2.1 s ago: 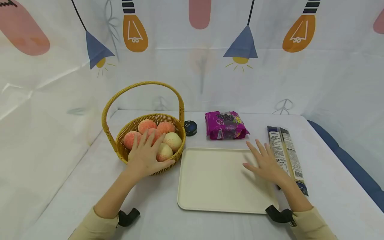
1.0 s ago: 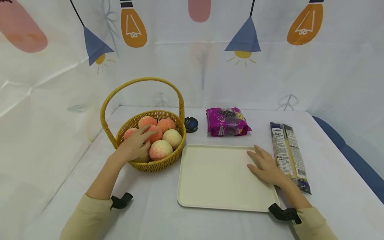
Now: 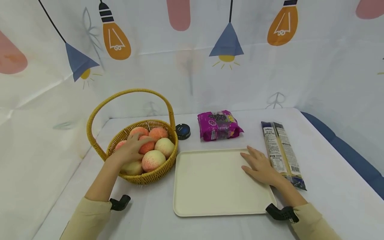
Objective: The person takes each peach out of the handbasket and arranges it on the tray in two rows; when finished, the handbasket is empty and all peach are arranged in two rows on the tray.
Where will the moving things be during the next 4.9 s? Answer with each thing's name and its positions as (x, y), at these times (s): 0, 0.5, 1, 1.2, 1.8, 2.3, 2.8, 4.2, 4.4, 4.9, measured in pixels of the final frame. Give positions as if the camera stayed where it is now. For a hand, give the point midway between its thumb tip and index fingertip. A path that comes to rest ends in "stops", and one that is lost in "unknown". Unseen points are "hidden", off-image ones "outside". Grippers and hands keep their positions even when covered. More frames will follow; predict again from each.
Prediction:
pink and cream peach: (146, 145) (146, 146) (142, 145) (141, 142) (152, 138) (167, 140) (178, 140) (222, 148) (229, 151) (233, 156)
left hand: (149, 149) (148, 154) (147, 149) (145, 145) (157, 138) (173, 141) (185, 143) (231, 154) (237, 157) (241, 161)

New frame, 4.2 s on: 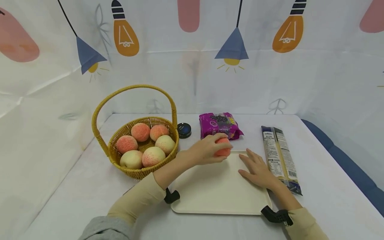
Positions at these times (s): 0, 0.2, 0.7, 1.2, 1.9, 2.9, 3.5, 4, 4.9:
pink and cream peach: (222, 148) (228, 152) (232, 157) (231, 157) (231, 159) (237, 159) stops
left hand: (230, 154) (236, 158) (240, 162) (239, 161) (237, 158) (234, 159) (222, 155) (206, 149) (164, 150)

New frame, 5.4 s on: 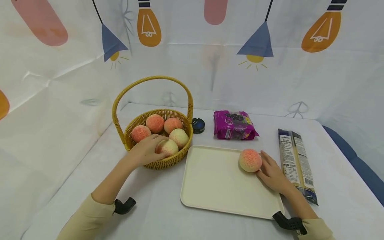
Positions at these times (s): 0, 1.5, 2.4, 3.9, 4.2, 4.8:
pink and cream peach: (167, 149) (167, 146) (176, 136) (179, 132) (187, 132) (207, 137)
left hand: (167, 149) (169, 147) (179, 140) (184, 138) (191, 138) (212, 145)

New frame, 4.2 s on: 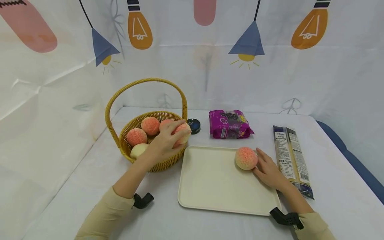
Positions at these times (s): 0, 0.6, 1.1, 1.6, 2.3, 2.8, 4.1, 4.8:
pink and cream peach: (181, 133) (201, 137) (213, 142) (220, 147) (225, 150) (226, 155) stops
left hand: (186, 139) (207, 144) (219, 149) (226, 156) (230, 157) (231, 161) (231, 160) (219, 150)

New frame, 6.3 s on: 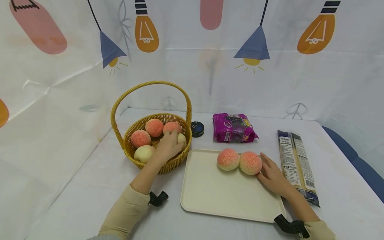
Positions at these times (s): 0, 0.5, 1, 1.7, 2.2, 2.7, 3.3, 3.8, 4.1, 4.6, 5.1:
pink and cream peach: (178, 141) (179, 140) (179, 140) (180, 140) (180, 138) (180, 135) (186, 132) (195, 133) (201, 137) (207, 144) (208, 151)
left hand: (181, 137) (183, 136) (186, 139) (186, 138) (186, 136) (186, 134) (193, 133) (202, 137) (206, 141) (213, 148) (214, 153)

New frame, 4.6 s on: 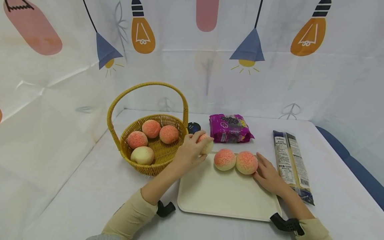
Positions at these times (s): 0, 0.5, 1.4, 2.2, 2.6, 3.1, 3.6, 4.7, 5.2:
pink and cream peach: (204, 144) (205, 151) (204, 156) stops
left hand: (210, 148) (211, 153) (211, 159) (210, 159) (211, 159) (212, 158) (206, 149) (180, 129) (174, 128)

